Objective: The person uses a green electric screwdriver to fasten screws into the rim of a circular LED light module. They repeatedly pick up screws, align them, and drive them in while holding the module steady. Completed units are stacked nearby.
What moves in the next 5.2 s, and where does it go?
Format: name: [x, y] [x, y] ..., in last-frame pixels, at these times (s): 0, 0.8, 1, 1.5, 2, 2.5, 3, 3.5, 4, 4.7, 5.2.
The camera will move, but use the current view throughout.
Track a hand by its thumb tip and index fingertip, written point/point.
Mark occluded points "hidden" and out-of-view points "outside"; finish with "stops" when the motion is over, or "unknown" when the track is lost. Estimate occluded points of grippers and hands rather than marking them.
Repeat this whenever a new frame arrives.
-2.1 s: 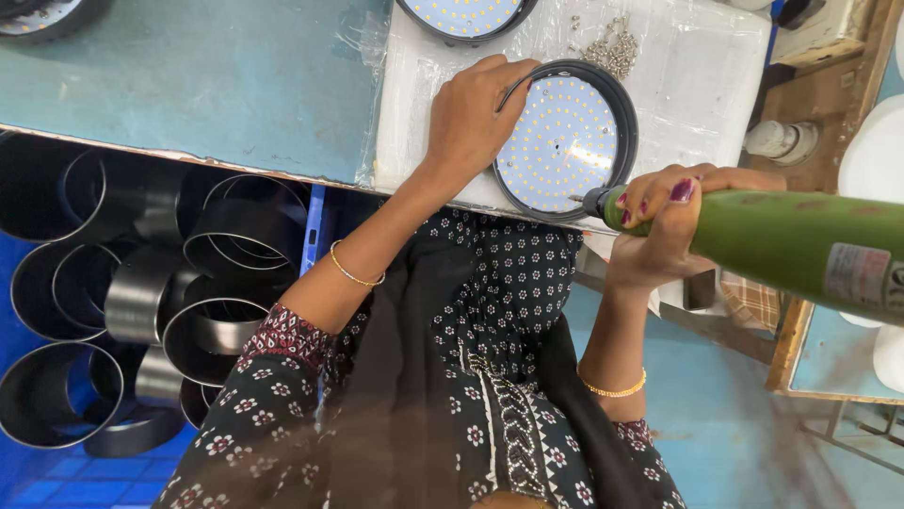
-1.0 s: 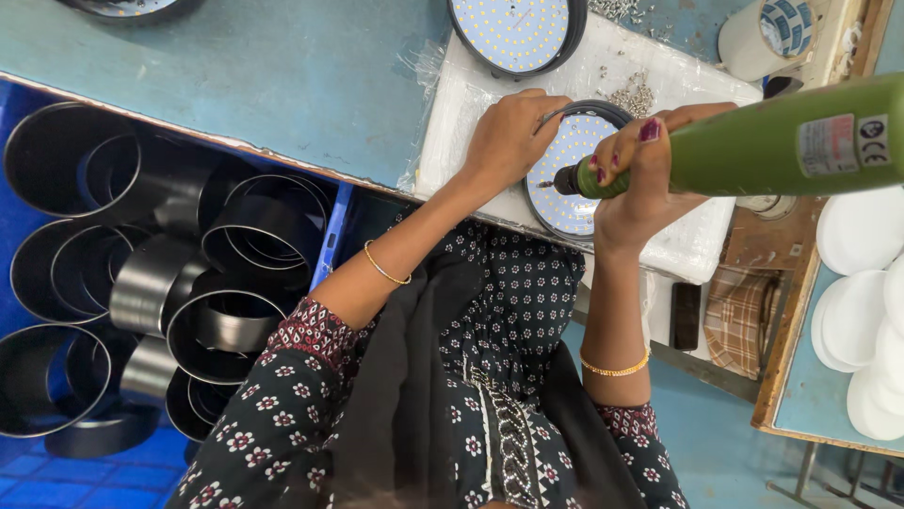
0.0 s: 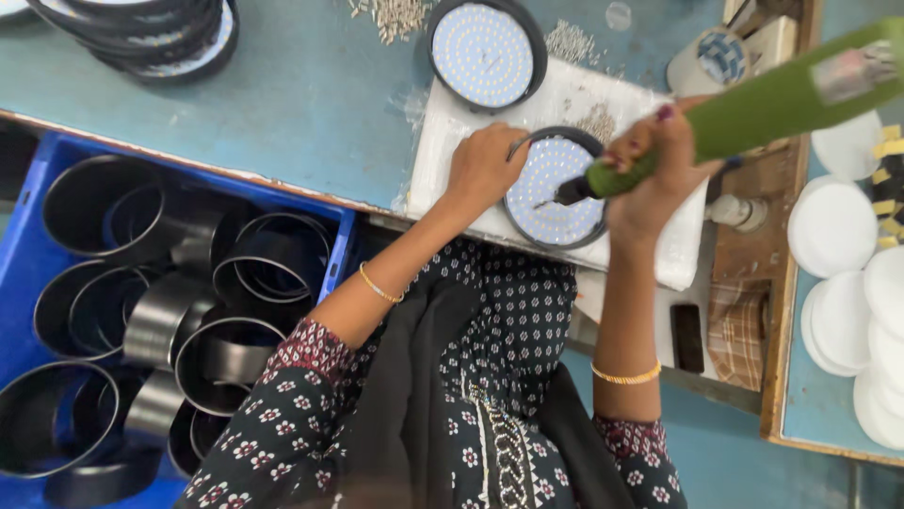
green electric screwdriver: [742, 119] [807, 208] [809, 196] [857, 55] [857, 55] [857, 55] [857, 55] hidden hidden hidden hidden
round LED module with black rim: [557, 187] [365, 86] [325, 66] outside stops
round LED module with black rim: [486, 54] [486, 54] [486, 54] [486, 54] [531, 111] [582, 221] [564, 218] [567, 218] [563, 217] [553, 219] [545, 221]
right hand: [673, 114]/[683, 113] [836, 227]/[830, 213] [835, 228]/[832, 213] [763, 198]/[772, 186] [643, 229]/[638, 218] [583, 223]/[580, 203] [575, 215]/[570, 197] [573, 213]/[567, 198] [573, 208]/[566, 193] stops

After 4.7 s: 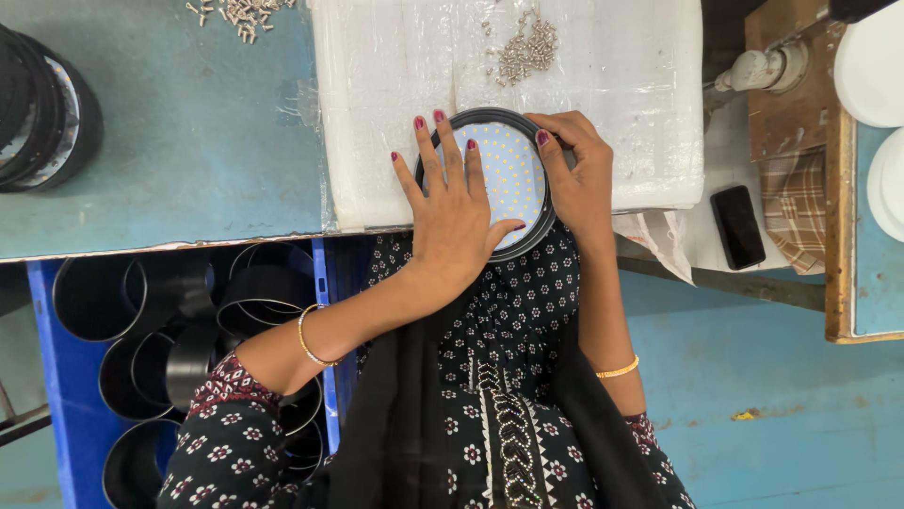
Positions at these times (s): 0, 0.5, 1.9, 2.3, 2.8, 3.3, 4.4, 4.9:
round LED module with black rim: [486, 184] [483, 185] [484, 183] [486, 180] [487, 176] [487, 168] [493, 159] [493, 159]
left hand: [521, 225]/[468, 139] [502, 243]/[495, 151] [501, 230]/[491, 146] [503, 225]/[496, 148] [502, 221]/[497, 141] [482, 44]/[480, 31] [536, 102]/[546, 93] [577, 144]/[581, 132]
right hand: [543, 133]/[529, 118] [539, 133]/[527, 116] [541, 132]/[529, 116] [543, 131]/[531, 115] [544, 128]/[533, 111] [548, 120]/[536, 103] outside outside

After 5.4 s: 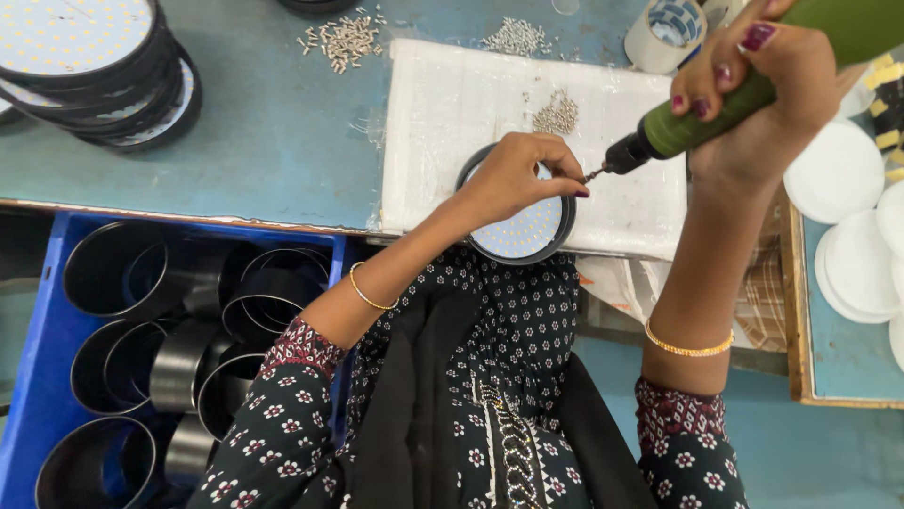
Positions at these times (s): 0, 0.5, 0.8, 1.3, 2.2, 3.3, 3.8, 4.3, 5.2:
green electric screwdriver: [763, 73] [688, 73] [665, 80] [661, 89] [706, 82] [732, 145] [672, 108] [603, 84] [568, 89]
left hand: [579, 192]/[577, 185] [516, 227]/[523, 175] [514, 230]/[519, 178] [513, 232]/[517, 180] [525, 112]/[516, 111] [568, 212]/[578, 178] [502, 197]/[490, 158] [498, 253]/[501, 227] [499, 253]/[504, 229]
right hand: [772, 33]/[761, 29] [637, 74]/[657, 59] [621, 80]/[637, 69] [602, 97]/[619, 88] [651, 81]/[668, 68] [763, 103]/[737, 135] [671, 80]/[663, 92] [564, 74]/[571, 72] [527, 90]/[541, 77]

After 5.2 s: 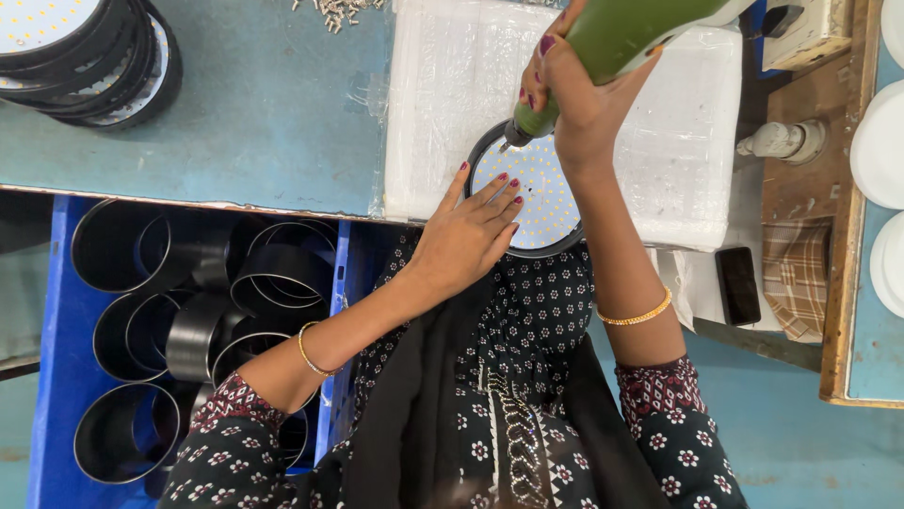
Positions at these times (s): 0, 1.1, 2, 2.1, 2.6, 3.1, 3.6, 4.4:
green electric screwdriver: [600, 45] [848, 8] [826, 73] [812, 88] [788, 109] [814, 132] [772, 175] [751, 204]
left hand: [512, 230]/[519, 202] [553, 47]/[551, 32] [589, 177]/[580, 168] [596, 193]/[581, 183] [599, 198]/[583, 187] [563, 214]/[584, 162] [517, 239]/[554, 165] [520, 239]/[554, 162]
right hand: [550, 46]/[568, 29] [770, 12]/[778, 7] [890, 14]/[849, 45] [898, 29]/[846, 62] [871, 56]/[807, 86] [787, 110]/[771, 112] [689, 163]/[708, 160] [644, 185]/[671, 179]

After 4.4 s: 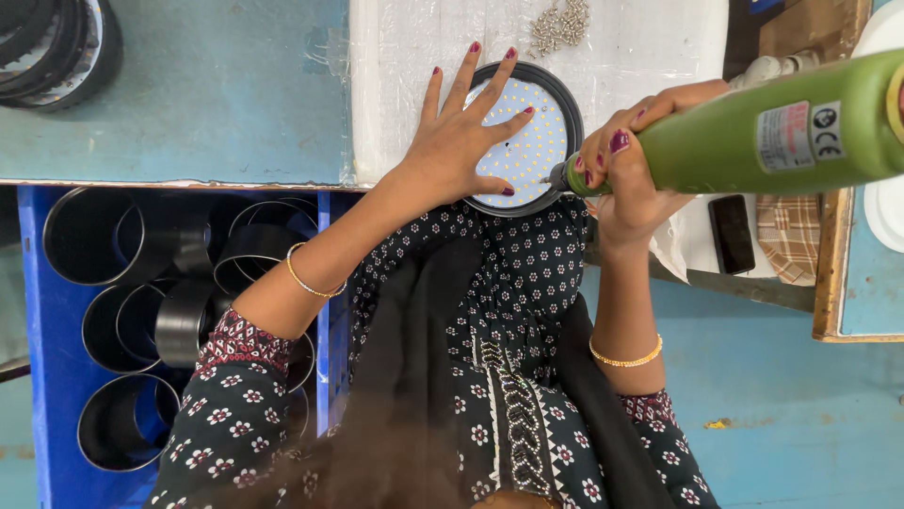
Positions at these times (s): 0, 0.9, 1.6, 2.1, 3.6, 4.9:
green electric screwdriver: [734, 141] [733, 148] [784, 44] [877, 19] [696, 34] [617, 103]
left hand: [503, 202]/[533, 117] [504, 201]/[533, 117] outside [535, 83]/[542, 70] [471, 165]/[490, 154] [471, 84]/[473, 82]
right hand: [622, 130]/[651, 122] [631, 134]/[661, 127] [672, 61]/[693, 46] [751, 35]/[764, 26] [599, 39]/[620, 31] [511, 112]/[541, 93]

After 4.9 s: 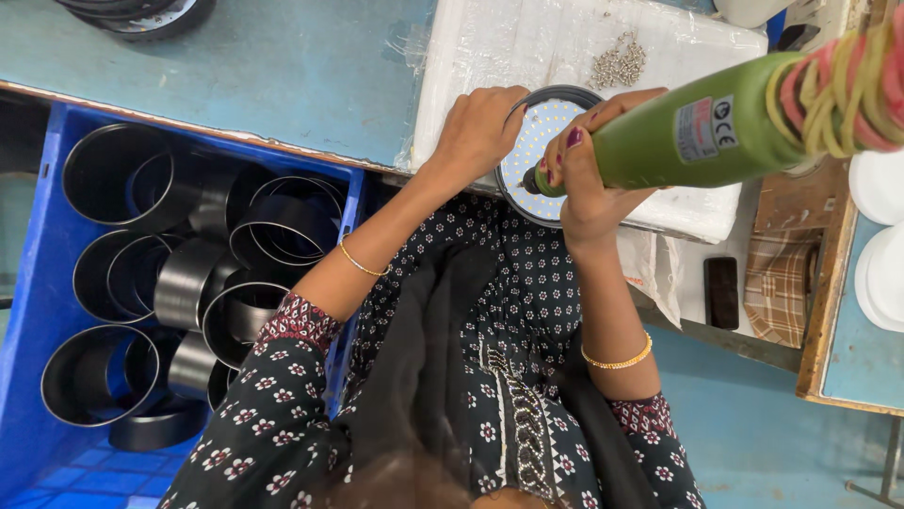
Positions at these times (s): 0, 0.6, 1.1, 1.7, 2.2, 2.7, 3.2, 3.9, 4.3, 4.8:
green electric screwdriver: [678, 139] [738, 82] [739, 67] [726, 74] [714, 65] [712, 84] [696, 103] [852, 100] [822, 115] [812, 151]
round LED module with black rim: [561, 156] [577, 121] [586, 122] [586, 124] [587, 125] [581, 136] [581, 136] [581, 136] [575, 145] [574, 150]
left hand: [523, 105]/[524, 104] [530, 87]/[529, 82] [555, 74]/[560, 59] [555, 77]/[562, 61] [553, 77]/[562, 64] [622, 67]/[621, 60] [623, 71]/[619, 66] [607, 86]/[617, 74] [559, 196]/[595, 124] [557, 204]/[593, 132]
right hand: [578, 129]/[608, 118] [653, 80]/[676, 74] [762, 112]/[700, 47] [768, 120]/[688, 55] [754, 97]/[672, 47] [740, 127]/[662, 70] [723, 147]/[644, 93] [802, 83]/[830, 56] [755, 88]/[771, 92] [763, 113]/[787, 115]

